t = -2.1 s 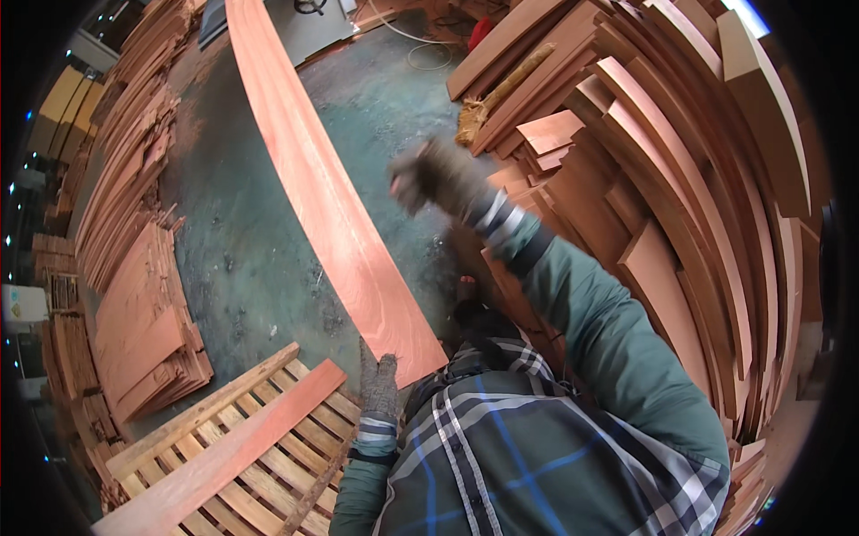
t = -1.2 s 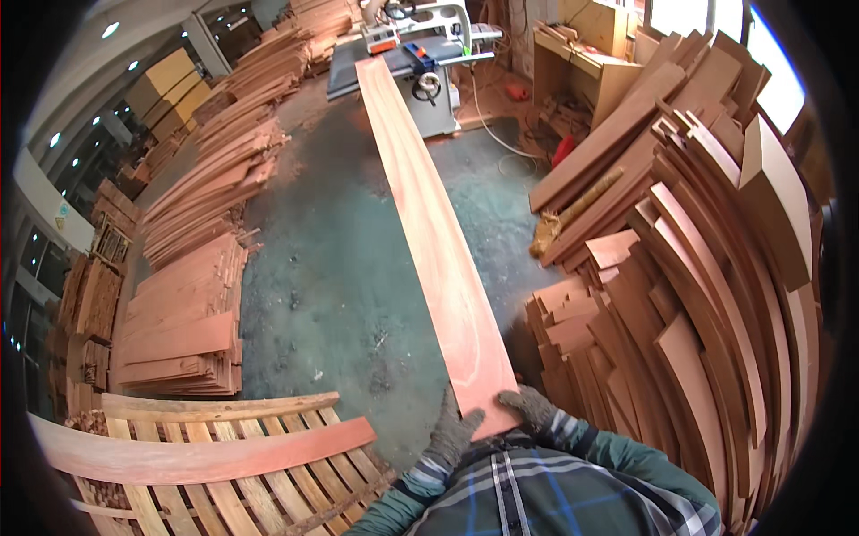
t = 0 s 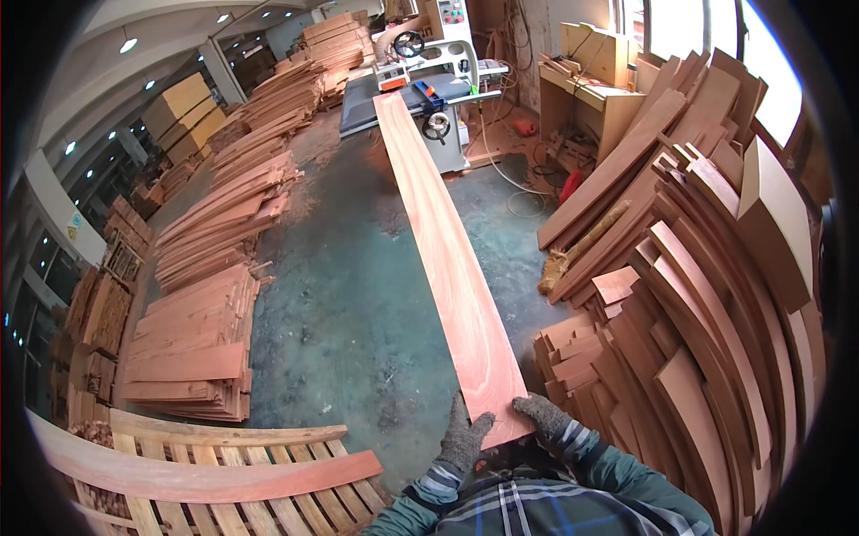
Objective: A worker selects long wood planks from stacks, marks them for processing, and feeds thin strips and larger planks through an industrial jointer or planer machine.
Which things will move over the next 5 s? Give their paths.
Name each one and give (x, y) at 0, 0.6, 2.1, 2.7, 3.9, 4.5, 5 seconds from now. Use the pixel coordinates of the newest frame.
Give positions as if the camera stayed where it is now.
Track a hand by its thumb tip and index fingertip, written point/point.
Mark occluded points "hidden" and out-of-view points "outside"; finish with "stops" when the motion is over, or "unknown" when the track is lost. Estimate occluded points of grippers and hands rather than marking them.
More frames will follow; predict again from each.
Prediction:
long reddish wood plank: (438, 244) (438, 226) (436, 211) (438, 210) (438, 205) (434, 198) (432, 191)
left hand: (491, 416)/(457, 390) (490, 396)/(454, 371) (487, 365)/(456, 347) (491, 363)/(456, 346) (486, 358)/(452, 343) (480, 352)/(448, 339) (476, 338)/(444, 325)
right hand: (515, 405)/(506, 404) (516, 416)/(508, 391) (511, 357)/(505, 347) (516, 358)/(510, 344) (511, 354)/(503, 344) (506, 347)/(498, 338) (503, 336)/(496, 328)

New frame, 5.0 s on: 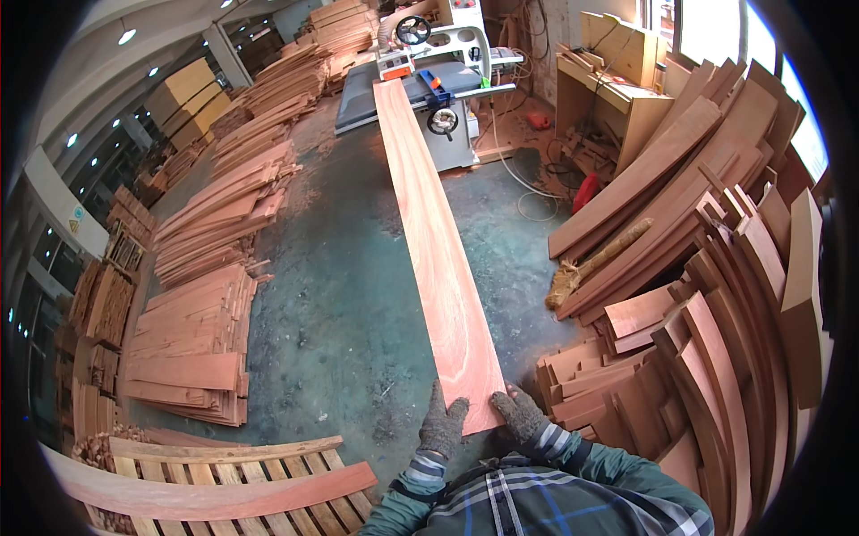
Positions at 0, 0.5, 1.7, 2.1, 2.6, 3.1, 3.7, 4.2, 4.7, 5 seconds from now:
long reddish wood plank: (425, 225) (419, 205) (412, 132) (397, 116) (394, 88) (387, 78) (401, 79) (401, 79) hidden hidden
left hand: (467, 401)/(434, 380) (456, 363)/(427, 342) (415, 192)/(412, 203) (409, 182)/(409, 186) (418, 168)/(412, 158) (403, 147)/(405, 142) (415, 160)/(419, 159) (470, 185)/(483, 183) (414, 178)/(424, 180) (389, 178)/(394, 180)
right hand: (498, 400)/(492, 386) (483, 364)/(484, 355) (490, 377)/(489, 371) (476, 325)/(479, 322) (477, 239)/(472, 238) (449, 174)/(448, 177) (513, 45)/(507, 42) (473, 37)/(457, 32) (469, 175)/(479, 172) (477, 267)/(478, 275)

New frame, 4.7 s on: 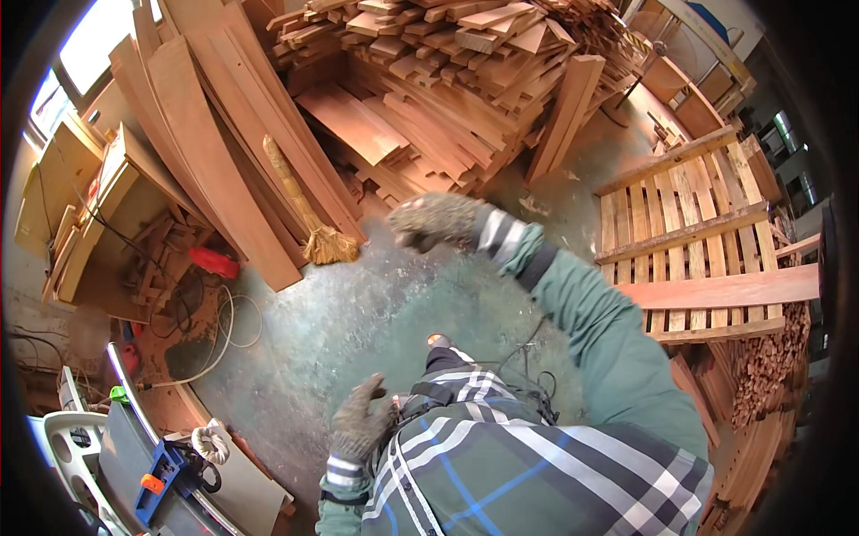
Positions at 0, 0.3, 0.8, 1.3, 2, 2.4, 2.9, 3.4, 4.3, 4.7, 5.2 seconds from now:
left hand: (387, 404)/(380, 385) (359, 483)/(353, 477) (397, 438)/(391, 435) (355, 361)/(357, 364) (367, 329)/(370, 335) (413, 401)/(419, 407) (488, 422)/(484, 425) (509, 468)/(507, 466) outside outside outside
right hand: (407, 242)/(394, 229) (502, 197)/(501, 201) (494, 314)/(500, 320) (529, 309)/(528, 309) (523, 292)/(524, 288) (526, 278)/(528, 279) (502, 280)/(498, 279) (455, 390)/(453, 381) outside outside outside

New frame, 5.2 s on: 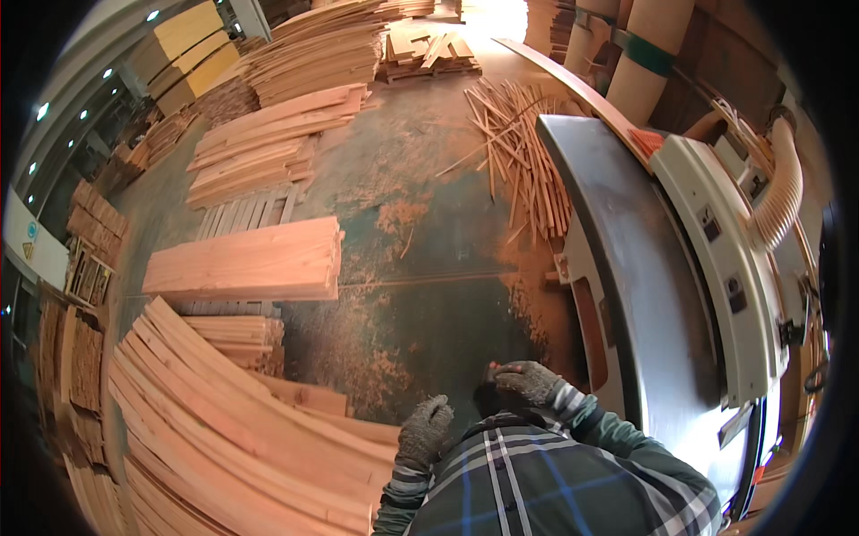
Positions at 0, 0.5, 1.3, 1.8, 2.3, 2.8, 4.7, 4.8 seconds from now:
long reddish wood plank: (577, 88) (577, 88) (577, 88) (577, 88) (577, 88) (577, 88) (541, 82) (543, 97)
left hand: (449, 409)/(444, 398) (390, 348)/(388, 348) (427, 134)/(426, 136) (413, 140)/(410, 147) (453, 102)/(451, 108) (482, 87)/(483, 89) (501, 45)/(506, 45) (504, 43)/(509, 47)
right hand: (508, 388)/(498, 378) (490, 240)/(481, 237) (490, 105)/(488, 108) (553, 105)/(551, 107) (568, 111)/(564, 113) (524, 82)/(522, 83) (533, 71)/(539, 78) (534, 84)/(539, 92)

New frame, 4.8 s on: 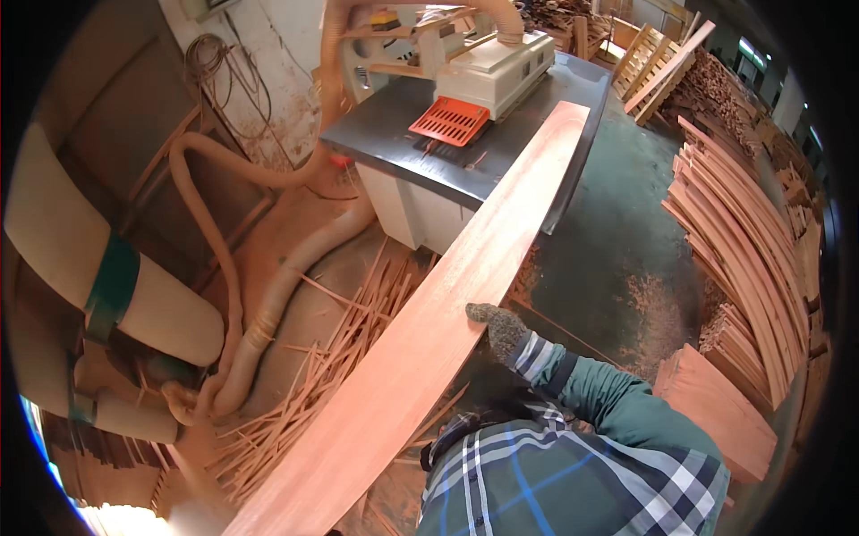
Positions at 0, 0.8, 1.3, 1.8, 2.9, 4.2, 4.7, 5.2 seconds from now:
long reddish wood plank: (436, 315) (511, 214) (539, 176) (539, 176) (530, 173) (561, 119) (550, 105) (544, 98)
thin wood offcut strip: (431, 145) (431, 145) (423, 150) (406, 171) hidden hidden hidden hidden
left hand: (309, 494)/(298, 485) (542, 262)/(555, 262) (432, 162)/(413, 154) (386, 188)/(381, 194) (353, 321)/(345, 335) (561, 185)/(564, 195) (569, 167)/(557, 182) (565, 170)/(566, 186)
right hand: (469, 308)/(458, 305) (616, 302)/(618, 310) (621, 339)/(623, 341) (624, 318)/(625, 323) (634, 334)/(634, 335) (647, 284)/(645, 282) (646, 291)/(642, 291) (643, 288)/(639, 288)

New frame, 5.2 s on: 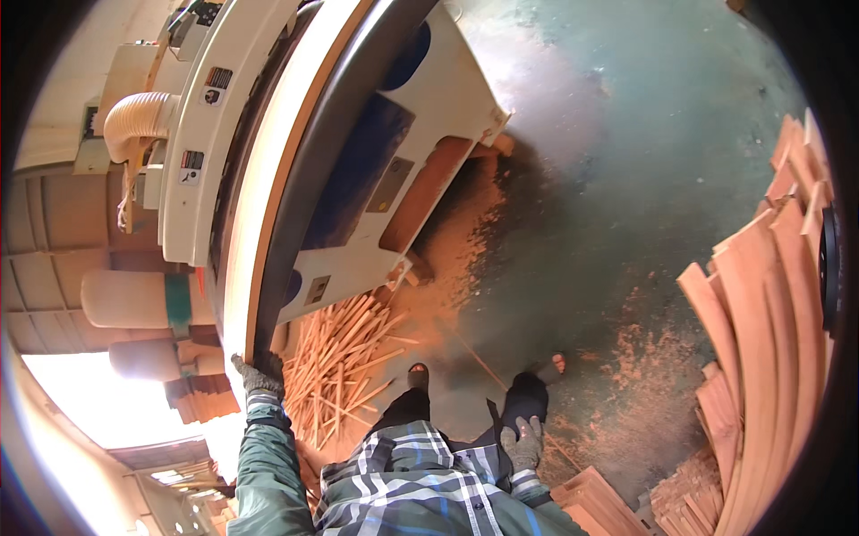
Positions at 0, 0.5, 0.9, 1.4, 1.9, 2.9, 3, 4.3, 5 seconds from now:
long reddish wood plank: (278, 134) (475, 95) (475, 95) (475, 95) (475, 95) hidden hidden outside outside
left hand: (230, 354)/(256, 353) (380, 354)/(386, 353) (421, 84)/(430, 74) outside unknown
right hand: (504, 433)/(519, 420) (570, 385)/(572, 382) (596, 146)/(582, 165) outside unknown

